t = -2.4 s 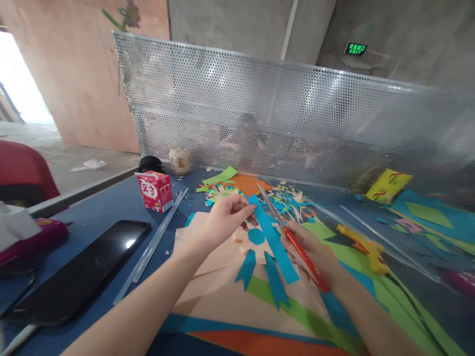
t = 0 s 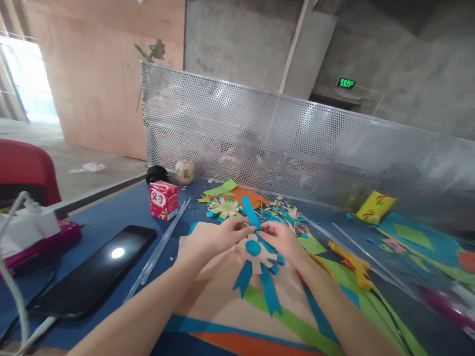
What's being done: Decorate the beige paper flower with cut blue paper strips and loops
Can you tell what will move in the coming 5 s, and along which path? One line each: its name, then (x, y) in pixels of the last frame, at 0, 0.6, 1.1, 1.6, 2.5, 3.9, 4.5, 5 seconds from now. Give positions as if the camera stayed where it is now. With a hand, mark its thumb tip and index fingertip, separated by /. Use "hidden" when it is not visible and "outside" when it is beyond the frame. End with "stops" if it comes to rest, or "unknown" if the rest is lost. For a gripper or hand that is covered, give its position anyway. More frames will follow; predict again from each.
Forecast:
long blue paper strip: (252, 216) (240, 206) (238, 208) (241, 208) (244, 209) (237, 207) (210, 192) (210, 198)
yellow hot glue gun: (355, 265) (355, 265) (352, 259) (340, 228) (300, 237) (342, 254) stops
left hand: (253, 226)/(248, 230) (241, 209)/(237, 219) (246, 214)/(239, 218) (249, 219)/(244, 218) (251, 221)/(244, 224) (243, 213)/(238, 216) (218, 197)/(215, 198) (217, 203)/(214, 203)
right hand: (257, 232)/(258, 233) (286, 237)/(290, 249) (347, 262)/(347, 265) (331, 243)/(348, 237) (305, 254)/(317, 243) (334, 248)/(341, 257) (270, 248)/(273, 239) (265, 248)/(263, 239)

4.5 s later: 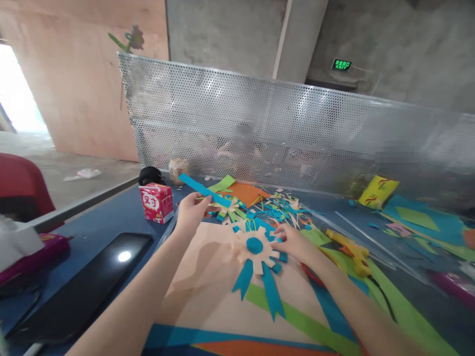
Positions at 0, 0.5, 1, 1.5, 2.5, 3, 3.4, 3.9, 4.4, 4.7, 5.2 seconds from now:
beige paper flower with blue center: (255, 245) (258, 247) (280, 219) (278, 218) (278, 218) (279, 217) (276, 219) (273, 221) (272, 221) (275, 220) (280, 215)
long blue paper strip: (206, 192) (206, 198) (223, 195) (229, 197) (230, 193) (227, 197) (223, 198) (219, 201) (218, 203) (222, 198) (232, 190)
left hand: (214, 196)/(212, 198) (214, 202)/(210, 202) (236, 197)/(234, 198) (243, 200)/(245, 212) (243, 201)/(244, 202) (243, 202)/(242, 203) (246, 203)/(246, 199) (257, 214)/(254, 213) (254, 213)/(252, 213) (239, 197)/(244, 199) (244, 215)/(248, 201)
right hand: (274, 244)/(275, 234) (268, 245)/(265, 236) (293, 221)/(297, 203) (293, 223)/(299, 205) (292, 220)/(299, 206) (293, 220)/(300, 205) (290, 223)/(296, 208) (287, 224)/(293, 210) (286, 224)/(293, 212) (287, 223)/(295, 210) (291, 220)/(297, 210)

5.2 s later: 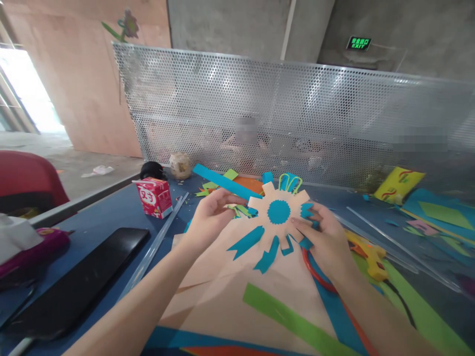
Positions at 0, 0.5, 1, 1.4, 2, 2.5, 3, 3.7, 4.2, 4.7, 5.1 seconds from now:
beige paper flower with blue center: (279, 212) (278, 215) (275, 218) (289, 210) (292, 220) (303, 245) (308, 257) (302, 254) (300, 252) (298, 249) (295, 243)
long blue paper strip: (226, 184) (212, 195) (213, 196) (231, 171) (239, 175) (265, 294) (294, 287) (275, 294) (269, 289) (265, 281) (249, 275)
left hand: (239, 211)/(244, 196) (245, 202)/(245, 214) (257, 215)/(257, 203) (250, 215)/(251, 198) (247, 206)/(245, 204) (247, 234)/(261, 213) (272, 286)/(298, 292) (271, 266)/(292, 268) (264, 265)/(287, 263) (268, 262)/(274, 253) (263, 259)/(271, 244)
right hand: (293, 217)/(301, 205) (293, 220)/(303, 208) (291, 221)/(300, 208) (299, 216)/(306, 208) (301, 221)/(307, 213) (320, 224)/(313, 219) (326, 230)/(326, 231) (316, 236)/(316, 228) (318, 234)/(318, 225) (321, 240)/(317, 228) (313, 231)/(312, 222)

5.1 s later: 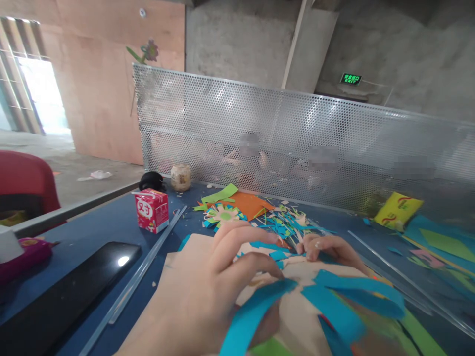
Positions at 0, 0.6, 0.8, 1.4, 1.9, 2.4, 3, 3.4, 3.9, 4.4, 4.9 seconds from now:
beige paper flower with blue center: (303, 275) (285, 237) (284, 234) (284, 234) (278, 239) (278, 239) (279, 239) (280, 237) stops
long blue paper strip: (252, 311) (220, 210) (237, 197) (246, 208) (238, 211) (243, 220) (245, 225) (249, 227) (248, 223) (248, 221) (249, 218)
left hand: (268, 292)/(277, 274) (246, 234)/(248, 228) (239, 222)/(236, 221) (215, 204)/(209, 202) (223, 210)/(220, 208) (227, 211)/(223, 212) (234, 216)/(235, 205) (237, 218)/(241, 209) (238, 221)/(237, 212) (239, 224)/(237, 214) (236, 222)/(238, 211)
right hand: (322, 262)/(320, 251) (300, 244)/(304, 233) (298, 243)/(302, 236) (296, 243)/(299, 236) (289, 248)/(292, 237) (288, 248)/(291, 236) (290, 247)/(292, 235) (291, 247)/(294, 236) (292, 247)/(293, 233) (293, 246)/(294, 234) (295, 245)/(298, 234)

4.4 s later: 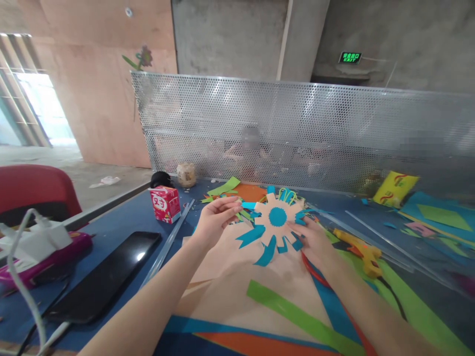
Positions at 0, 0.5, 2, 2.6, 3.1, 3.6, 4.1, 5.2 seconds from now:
beige paper flower with blue center: (278, 217) (280, 216) (276, 219) (275, 220) (276, 221) (273, 221) (267, 222) (269, 223)
long blue paper strip: (248, 206) (249, 204) (247, 208) (248, 210) (248, 209) (246, 210) (234, 212) (230, 212)
left hand: (239, 207)/(237, 199) (237, 206)/(238, 197) (240, 208)/(235, 210) (242, 211)/(237, 212) (247, 213)/(244, 214) (259, 228)/(254, 227) (268, 241)/(268, 235) (267, 238)/(262, 235)
right hand: (287, 223)/(289, 213) (289, 221)/(292, 213) (286, 225)/(289, 217) (285, 226)/(288, 216) (285, 225)/(289, 218) (283, 227)/(287, 218) (281, 231)/(286, 223) (282, 231)/(287, 223)

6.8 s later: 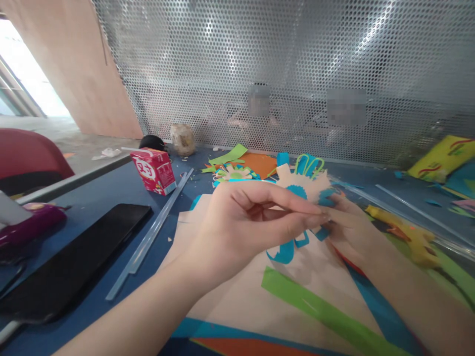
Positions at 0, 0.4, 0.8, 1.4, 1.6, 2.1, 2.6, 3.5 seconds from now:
beige paper flower with blue center: (296, 196) (295, 195) (294, 242) stops
long blue paper strip: (236, 181) (228, 190) (217, 204) stops
left hand: (317, 223)/(328, 216) (323, 224)/(329, 214) (322, 210)/(337, 216) (318, 209)/(338, 218) (326, 219)/(341, 226) (325, 210)/(343, 211) (307, 185)/(347, 195) (277, 160)/(346, 184)
right hand: (311, 205)/(313, 195) (308, 208)/(309, 198) (331, 215)/(320, 208) (330, 220)/(321, 220) (330, 220)/(323, 228) (350, 209)/(346, 226) (340, 225)/(332, 228) (348, 225)/(338, 233)

